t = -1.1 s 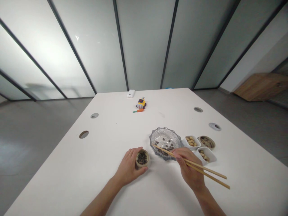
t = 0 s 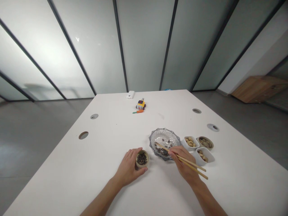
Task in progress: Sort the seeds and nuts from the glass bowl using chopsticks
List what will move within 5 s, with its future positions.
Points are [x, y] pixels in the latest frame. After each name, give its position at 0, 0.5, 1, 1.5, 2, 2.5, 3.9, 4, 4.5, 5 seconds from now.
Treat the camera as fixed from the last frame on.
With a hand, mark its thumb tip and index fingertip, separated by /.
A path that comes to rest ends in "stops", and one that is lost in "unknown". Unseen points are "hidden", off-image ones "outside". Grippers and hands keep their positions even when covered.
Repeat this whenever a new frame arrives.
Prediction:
pair of wooden chopsticks: [182, 159] [190, 163] [180, 157] [178, 159] [178, 160] [188, 165] [172, 176] [172, 176] [171, 177] [169, 180]
right hand: [171, 152]/[169, 153] [176, 153]/[173, 156] [170, 152]/[169, 153] [167, 154]/[166, 154] [167, 153]/[166, 155] [176, 155]/[173, 158] [160, 170]/[160, 171] [160, 169]/[160, 171] [160, 168]/[160, 170] [157, 169]/[156, 170]

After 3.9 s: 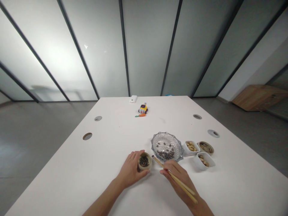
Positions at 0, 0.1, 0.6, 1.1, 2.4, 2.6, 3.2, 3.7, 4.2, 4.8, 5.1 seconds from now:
pair of wooden chopsticks: [174, 178] [174, 178] [173, 178] [170, 182] [173, 183] [173, 182] [184, 182] [184, 183] [182, 175] [188, 182] [191, 179]
left hand: [146, 171]/[145, 153] [146, 171]/[145, 153] [146, 170]/[145, 152] [146, 170]/[145, 153] [146, 170]/[145, 153] [145, 171]/[145, 152] [146, 172]/[145, 152] [146, 171]/[145, 152] [145, 170]/[145, 152] [146, 169]/[143, 150] [147, 171]/[145, 160]
right hand: [162, 171]/[162, 173] [162, 170]/[162, 173] [162, 169]/[162, 172] [160, 171]/[158, 172] [162, 172]/[161, 174] [162, 171]/[161, 174] [172, 169]/[168, 171] [172, 173]/[168, 174] [175, 165]/[170, 169] [183, 173]/[173, 170] [187, 171]/[177, 169]

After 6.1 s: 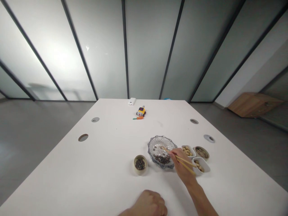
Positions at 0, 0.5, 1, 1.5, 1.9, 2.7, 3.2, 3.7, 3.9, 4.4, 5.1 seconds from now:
pair of wooden chopsticks: [179, 158] [179, 160] [181, 160] [178, 167] [189, 162] [186, 161] [188, 162] [186, 162] [187, 163] [183, 171] [183, 159]
right hand: [171, 153]/[170, 155] [172, 154]/[171, 156] [173, 153]/[172, 155] [169, 160]/[166, 165] [178, 155]/[177, 159] [175, 155]/[175, 160] [176, 155]/[176, 159] [174, 156]/[175, 161] [176, 156]/[175, 160] [172, 161]/[169, 163] [174, 153]/[174, 155]

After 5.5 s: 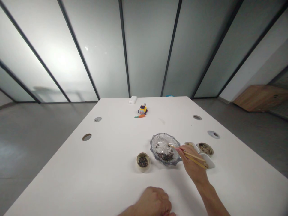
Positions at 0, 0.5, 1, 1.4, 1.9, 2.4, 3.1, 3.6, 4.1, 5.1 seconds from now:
pair of wooden chopsticks: [188, 155] [188, 155] [185, 165] [179, 158] [180, 157] [185, 160] [156, 141] [150, 135] [153, 135] [173, 153]
left hand: outside/[162, 214] outside/[162, 215] outside/[163, 215] outside/[162, 214] outside/[162, 214] outside/[163, 212] stops
right hand: [178, 149]/[177, 151] [179, 149]/[177, 150] [173, 157]/[170, 160] [170, 152]/[169, 154] [171, 152]/[169, 153] [175, 153]/[172, 155] [146, 139]/[147, 144] [143, 134]/[145, 140] [145, 132]/[148, 138] [162, 148]/[163, 152]

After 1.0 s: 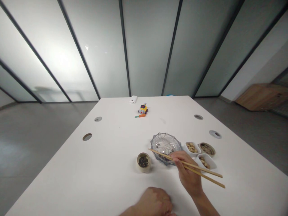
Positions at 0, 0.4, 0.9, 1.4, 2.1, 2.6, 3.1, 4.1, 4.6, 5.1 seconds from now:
pair of wooden chopsticks: [186, 166] [180, 158] [181, 157] [186, 160] [156, 141] [150, 135] [154, 135] [173, 153] [176, 153] [186, 158]
small dark seed: hidden hidden hidden hidden hidden hidden hidden hidden [155, 146] [148, 152]
right hand: [174, 157]/[171, 160] [171, 153]/[170, 154] [172, 152]/[170, 153] [176, 153]/[173, 155] [146, 139]/[147, 144] [143, 134]/[146, 140] [146, 132]/[149, 138] [163, 149]/[164, 152] [166, 147]/[166, 150] [176, 150]/[173, 153]

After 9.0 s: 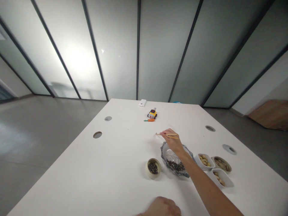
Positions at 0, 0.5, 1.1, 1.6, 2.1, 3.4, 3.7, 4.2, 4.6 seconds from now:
pair of wooden chopsticks: [167, 135] [194, 161] [196, 167] [203, 171] [200, 170] [200, 168] [201, 168] [198, 174] [203, 172]
small dark seed: [156, 134] [156, 152] hidden hidden hidden hidden hidden hidden hidden
right hand: [161, 132]/[159, 135] [179, 155]/[177, 159] [184, 162]/[185, 167] [190, 163]/[189, 168] [187, 162]/[186, 168] [188, 159]/[186, 163] [189, 159]/[187, 164] [186, 163]/[182, 170] [190, 162]/[188, 166]

